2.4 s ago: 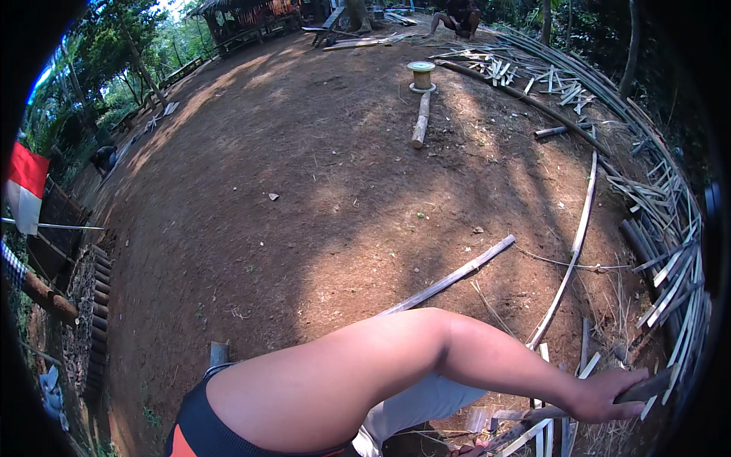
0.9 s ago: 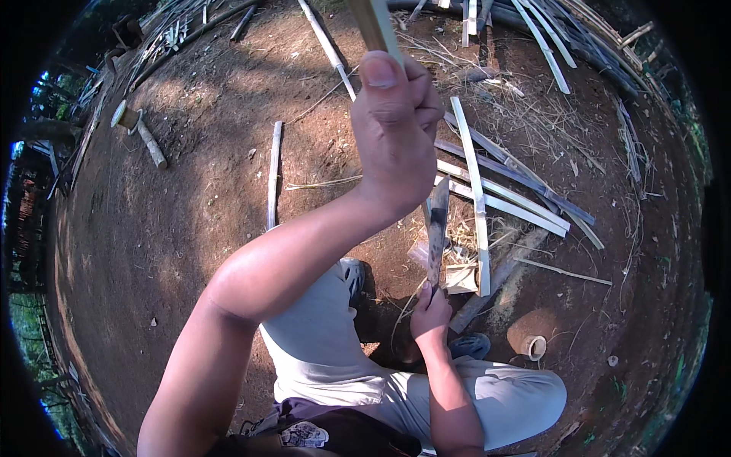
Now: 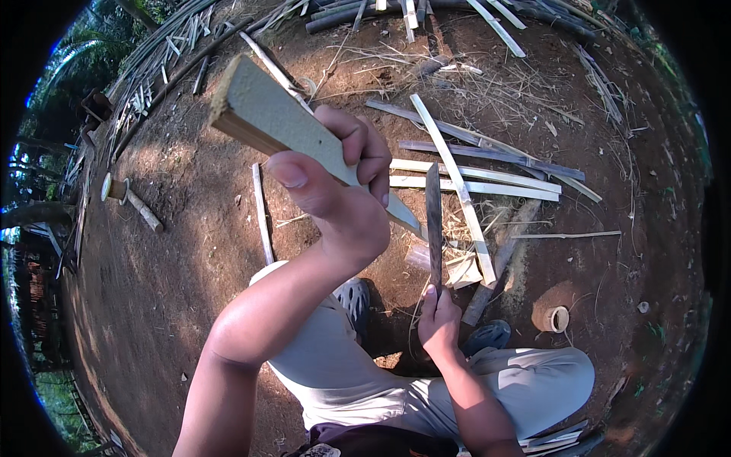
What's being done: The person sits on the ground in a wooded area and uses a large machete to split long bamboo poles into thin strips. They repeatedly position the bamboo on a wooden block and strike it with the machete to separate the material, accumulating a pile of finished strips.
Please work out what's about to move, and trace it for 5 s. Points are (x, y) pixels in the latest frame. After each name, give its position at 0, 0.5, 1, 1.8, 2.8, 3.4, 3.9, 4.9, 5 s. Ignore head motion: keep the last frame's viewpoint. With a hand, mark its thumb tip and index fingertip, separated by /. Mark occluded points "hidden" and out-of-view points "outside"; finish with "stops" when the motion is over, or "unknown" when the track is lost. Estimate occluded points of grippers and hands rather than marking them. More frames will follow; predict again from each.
machete with curved wooden handle: (435, 246) (454, 255) (435, 254) (453, 242) (431, 254) (439, 257) (439, 248) (451, 240) (470, 225)
flat bamboo strip with dark outer skin: (343, 169) (405, 188) (412, 189) (417, 198) (364, 172) (409, 210) (407, 214) (364, 192) (356, 205)
left hand: (239, 172)/(350, 145) (251, 147)/(362, 137) (274, 132)/(369, 132) (287, 132)/(376, 130) (287, 168)/(374, 151) (269, 153)/(369, 147) (271, 161)/(363, 147) (106, 170)/(195, 135) (92, 205)/(156, 167)
right hand: (429, 286)/(429, 295) (432, 291)/(431, 298) (431, 290)/(431, 297) (438, 297)/(436, 300) (435, 298)/(432, 307) (434, 298)/(433, 307) (433, 298)/(433, 306) (438, 271)/(432, 277) (454, 261)/(443, 266)

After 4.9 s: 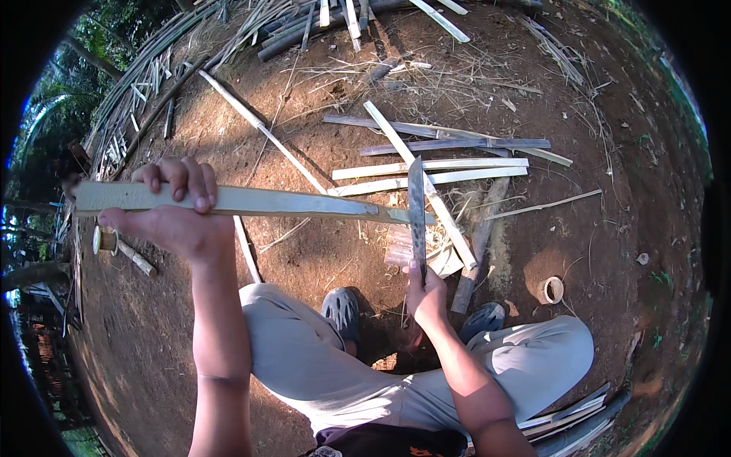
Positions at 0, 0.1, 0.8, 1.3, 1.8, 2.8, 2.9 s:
machete with curved wooden handle: (418, 234) (430, 215) (457, 126) (516, 128) (379, 245) (409, 204) (397, 242)
flat bamboo strip with dark outer skin: (303, 205) (304, 217) (368, 245) (427, 219) (394, 216) (381, 212) (400, 213)
left hand: (97, 223)/(159, 185) (89, 252)/(135, 215) (294, 411)/(292, 374) (420, 232)/(428, 249) (385, 244)/(407, 250) (380, 225)/(392, 235) (398, 236)/(407, 248)
right hand: (411, 266)/(408, 273) (420, 253)/(413, 260) (416, 158)/(425, 167) (498, 173)/(496, 189) (429, 239)/(448, 235) (466, 193)/(469, 191) (450, 200)/(451, 199)

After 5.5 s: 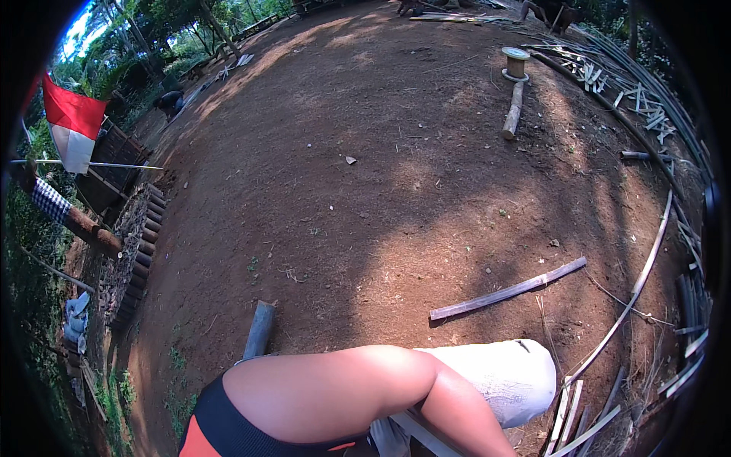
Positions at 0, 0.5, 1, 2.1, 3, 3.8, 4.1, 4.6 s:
flat bamboo strip with dark outer skin: (425, 436) (408, 442) outside outside outside outside stops

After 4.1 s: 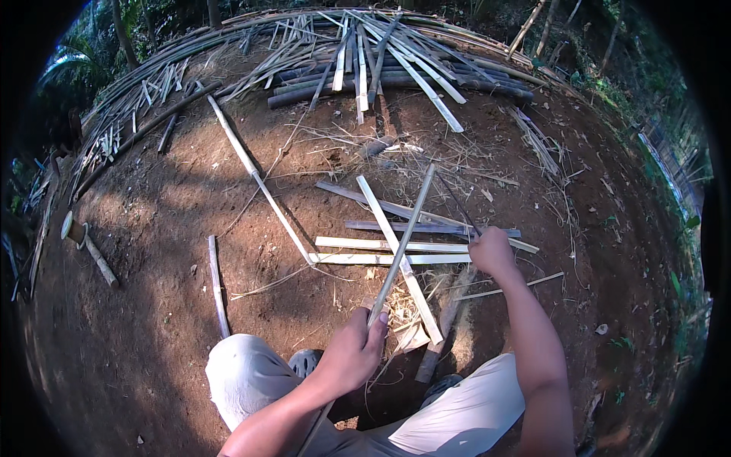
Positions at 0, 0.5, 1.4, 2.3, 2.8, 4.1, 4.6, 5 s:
machete with curved wooden handle: (464, 213) (391, 281) (488, 194) (522, 206) (401, 256) (408, 259) (424, 245) (499, 164)
flat bamboo strip with dark outer skin: (375, 315) (377, 309) (385, 313) (422, 324) (391, 291) (394, 301) (397, 304) (428, 337)
left hand: (385, 317)/(371, 329) (385, 322)/(371, 327) (393, 321)/(392, 339) (398, 328)/(419, 361) (391, 311)/(392, 316) (402, 336)/(389, 327) (398, 350)/(385, 341) (422, 377)/(410, 361)
right hand: (476, 245)/(480, 245) (440, 272)/(438, 271) (472, 226)/(477, 235) (493, 206)/(497, 226) (426, 280)/(436, 282) (439, 276)/(442, 277) (445, 270)/(450, 263) (496, 220)/(499, 225)

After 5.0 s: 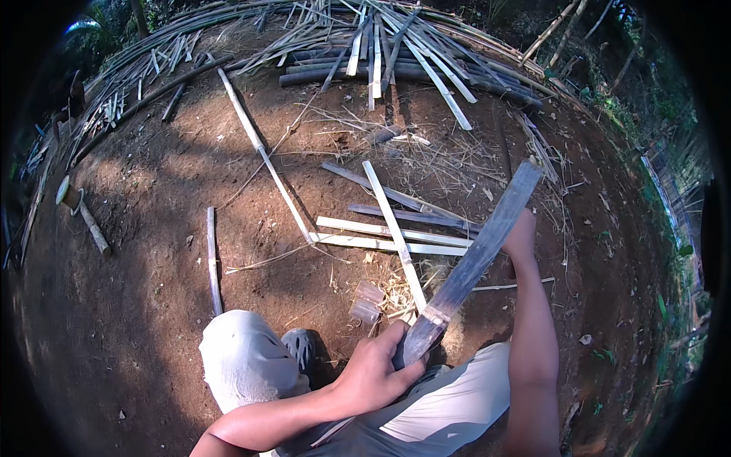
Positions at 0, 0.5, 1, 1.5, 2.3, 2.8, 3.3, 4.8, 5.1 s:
machete with curved wooden handle: (506, 166) (425, 238) (379, 299) (357, 288) (371, 248) (361, 296) (365, 318) (362, 281) (351, 294)
flat bamboo strip with dark outer skin: (429, 322) (403, 278) (392, 279) (386, 277) (385, 279) (385, 272) (390, 284) (385, 281) (381, 278)
left hand: (422, 361)/(410, 345) (405, 308)/(400, 302) (392, 312)/(387, 308) (393, 307)/(389, 313) (388, 301)/(382, 309) (394, 308)/(390, 306) (397, 317)/(393, 307) (373, 292)/(394, 307) (368, 304)/(375, 310)
right hand: (498, 218)/(501, 223) (456, 264)/(464, 265) (429, 293)/(431, 290) (419, 291)/(420, 290) (425, 272)/(425, 271) (409, 297)/(417, 293) (410, 294)/(416, 290) (414, 288)/(420, 284) (407, 294)/(409, 290)

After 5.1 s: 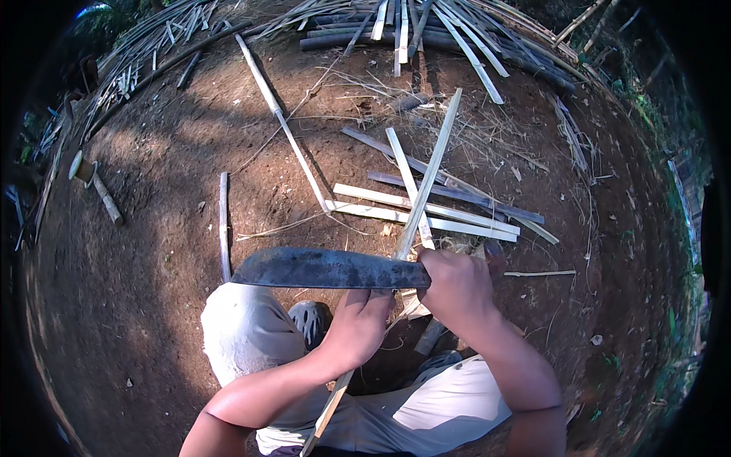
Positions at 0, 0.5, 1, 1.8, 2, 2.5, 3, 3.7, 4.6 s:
machete with curved wooden handle: (365, 272) (423, 195) (465, 184) (419, 203) (382, 254) (419, 207) (407, 208) (419, 223) (502, 174)
flat bamboo strip with dark outer skin: (400, 257) (391, 276) (399, 284) (403, 260) (400, 247) (400, 265) (384, 259) (390, 276) (393, 274)
left hand: (382, 285)/(390, 293) (382, 285)/(386, 303) (394, 295)/(380, 304) (411, 282)/(404, 287) (408, 281)/(402, 278) (405, 293)/(383, 296) (390, 285)/(369, 293) (392, 291)/(375, 294) (413, 294)/(399, 303)
right hand: (426, 277)/(429, 274) (466, 235)/(467, 236) (488, 225)/(487, 225) (446, 239)/(455, 240) (431, 267)/(433, 259) (457, 237)/(460, 238) (451, 239)/(454, 239) (469, 220)/(473, 215) (496, 211)/(504, 230)

